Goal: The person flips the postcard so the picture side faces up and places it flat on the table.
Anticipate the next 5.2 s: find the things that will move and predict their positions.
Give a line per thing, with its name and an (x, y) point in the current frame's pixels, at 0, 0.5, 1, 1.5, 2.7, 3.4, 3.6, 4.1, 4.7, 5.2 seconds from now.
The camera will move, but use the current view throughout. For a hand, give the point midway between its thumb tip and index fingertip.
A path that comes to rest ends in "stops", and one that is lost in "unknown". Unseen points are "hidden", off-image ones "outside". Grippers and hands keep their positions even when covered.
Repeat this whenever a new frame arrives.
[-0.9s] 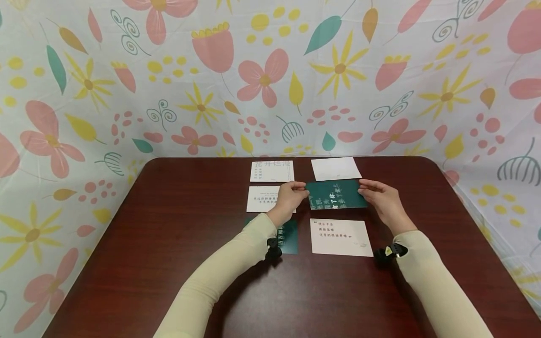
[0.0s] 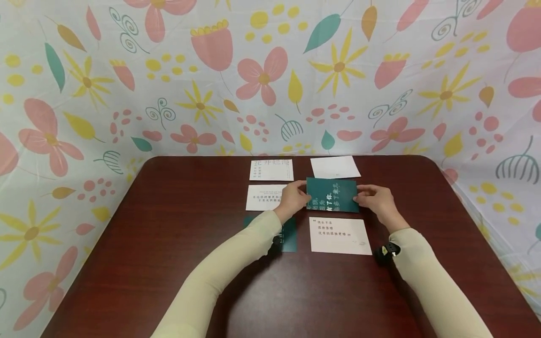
teal postcard with white back: (335, 167) (335, 167) (335, 167) (335, 167) (332, 167) (329, 166) (326, 165) (326, 161) (327, 160) (326, 165)
left hand: (318, 189) (318, 193) (318, 195) (316, 194) (323, 171) (317, 170) (313, 169) (312, 165) (313, 155) (314, 164)
right hand: (365, 191) (364, 196) (363, 197) (364, 197) (366, 169) (363, 167) (361, 166) (358, 159) (365, 153) (360, 163)

